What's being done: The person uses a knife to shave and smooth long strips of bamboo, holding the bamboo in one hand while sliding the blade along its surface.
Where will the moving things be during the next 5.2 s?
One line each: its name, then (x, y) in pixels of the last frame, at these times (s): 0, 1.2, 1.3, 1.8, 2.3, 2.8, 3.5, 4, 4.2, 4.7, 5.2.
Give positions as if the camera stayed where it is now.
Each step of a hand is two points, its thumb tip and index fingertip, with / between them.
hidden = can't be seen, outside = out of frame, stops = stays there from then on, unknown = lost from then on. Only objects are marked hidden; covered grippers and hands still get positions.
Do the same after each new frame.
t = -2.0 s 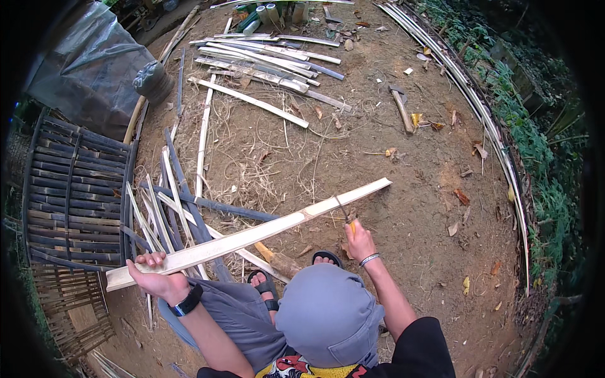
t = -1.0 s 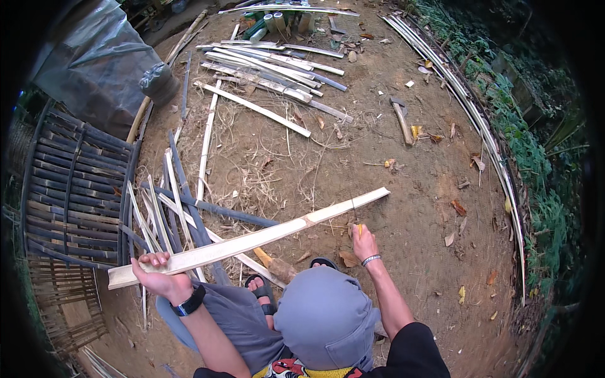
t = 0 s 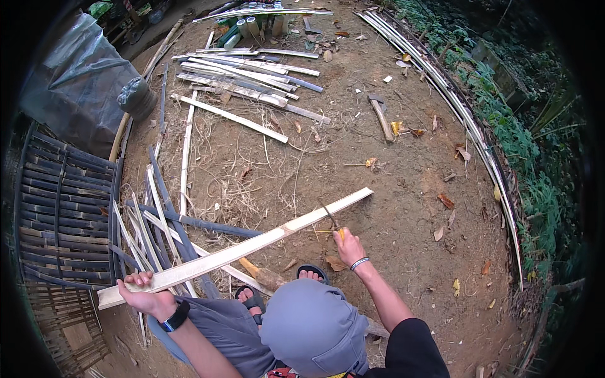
knife with yellow handle: (337, 225) (362, 208) (378, 203) (391, 187) (202, 183) (207, 148) (192, 136) (151, 232) (181, 259) (306, 204) (278, 222)
long pale bamboo strip: (242, 249) (245, 245) (248, 243) (219, 253) (119, 249) (93, 282) (207, 190) (101, 137) (104, 226) (165, 263) (176, 259)
right hand: (340, 228)/(347, 232) (370, 207)/(375, 216) (373, 206)/(378, 214) (384, 196)/(382, 207) (210, 234)/(210, 185) (162, 187)/(201, 172) (169, 203)/(196, 180) (166, 228)/(167, 208) (191, 224)/(189, 219) (298, 224)/(310, 215) (273, 233)/(283, 233)

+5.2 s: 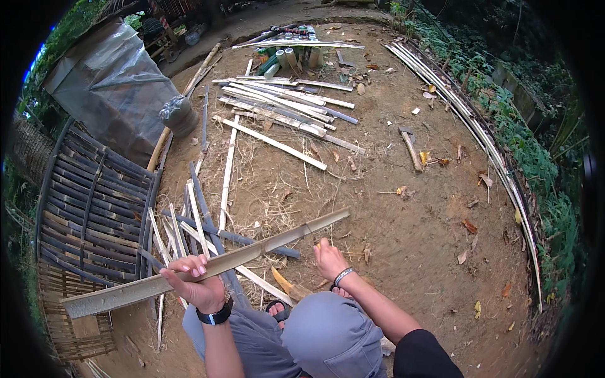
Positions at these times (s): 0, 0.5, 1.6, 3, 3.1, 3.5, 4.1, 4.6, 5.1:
knife with yellow handle: (315, 240) (300, 246) (321, 232) (383, 247) (357, 263) (347, 211) (321, 164) (308, 166) (399, 249)
long pale bamboo strip: (225, 262) (222, 264) (212, 276) (201, 269) (173, 279) (190, 262) stops
long bamboo strip with dark back: (271, 142) (271, 142) (271, 142) (271, 142) (271, 142) (271, 142) (271, 142) (240, 138) (265, 215)
left hand: (157, 275)/(184, 273) (150, 274)/(178, 276) (161, 294)/(190, 294) (196, 309)/(207, 304) (205, 313)/(214, 311) (178, 297)/(179, 291) (226, 296)/(214, 276) (225, 305)/(211, 284) (255, 312)/(239, 289)
right hand: (311, 250)/(318, 250) (307, 251)/(317, 251) (333, 242)/(340, 242) (372, 259)/(378, 259) (360, 267)/(366, 266) (350, 221)/(354, 214) (323, 176)/(327, 167) (320, 181)/(322, 168) (397, 274)/(400, 271)

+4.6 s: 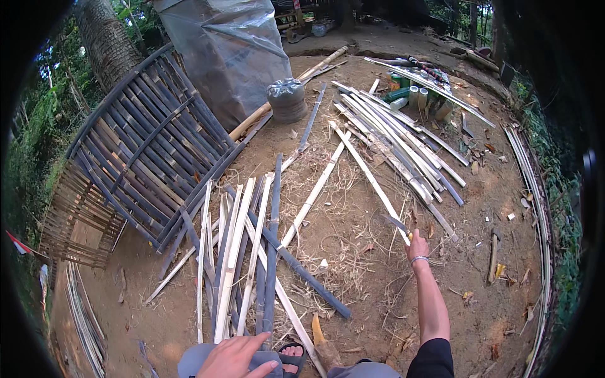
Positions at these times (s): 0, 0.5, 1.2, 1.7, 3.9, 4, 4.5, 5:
knife with yellow handle: (403, 228) (440, 357) hidden (529, 353) (404, 305) (416, 304) (395, 302) (382, 304)
long bamboo strip with dark back: (372, 180) (375, 323) hidden (235, 267) (320, 291) (325, 292) (324, 284) (315, 285)
left hand: (271, 367)/(264, 336) outside/(296, 358) (468, 315)/(461, 305) unknown
right hand: (406, 249)/(415, 238) (424, 377)/(427, 374) unknown

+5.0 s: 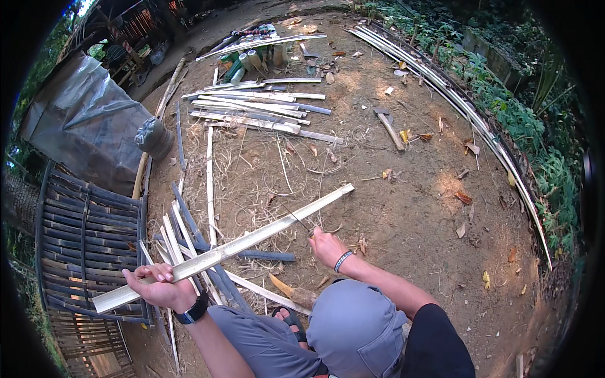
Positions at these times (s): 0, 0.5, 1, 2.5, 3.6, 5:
knife with yellow handle: (306, 228) (322, 217) (352, 269) (377, 247) (393, 241) (353, 261)
long bamboo strip with dark back: (234, 247) (236, 243) (293, 265) (287, 263) (283, 262) (279, 265)
left hand: (123, 273)/(148, 274) (153, 259)/(183, 258) (176, 262)/(204, 284) (182, 257)/(208, 277) (184, 254)/(209, 272) (188, 259)/(212, 277)
right hand: (316, 236)/(324, 233) (323, 232)/(333, 230) (356, 280)/(365, 278) (379, 257)/(386, 254) (390, 253)/(396, 253) (357, 270)/(364, 267)

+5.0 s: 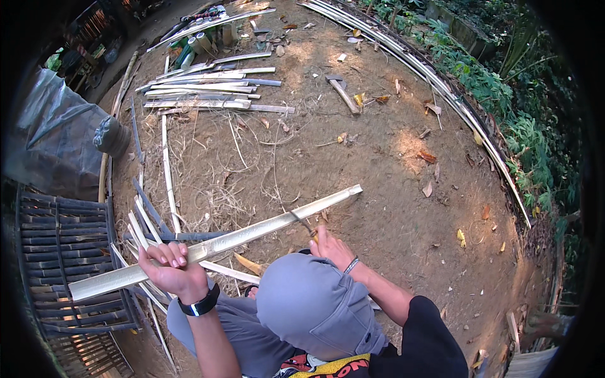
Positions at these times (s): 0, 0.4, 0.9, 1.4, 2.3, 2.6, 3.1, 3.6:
knife with yellow handle: (309, 230) (317, 216) (322, 217) (349, 207) (351, 203) (350, 203) (355, 203) (365, 203)
left hand: (137, 250)/(161, 264) (136, 250)/(161, 265) (130, 260)/(169, 276) (130, 270)/(175, 284) (129, 268)/(173, 283) (127, 268)/(173, 283) (130, 258)/(169, 274) (133, 256)/(170, 273)
right hand: (315, 239)/(322, 235) (323, 227)/(331, 226) (328, 228)/(337, 226) (346, 219)/(354, 220) (352, 211)/(360, 212) (354, 215)/(361, 215) stops

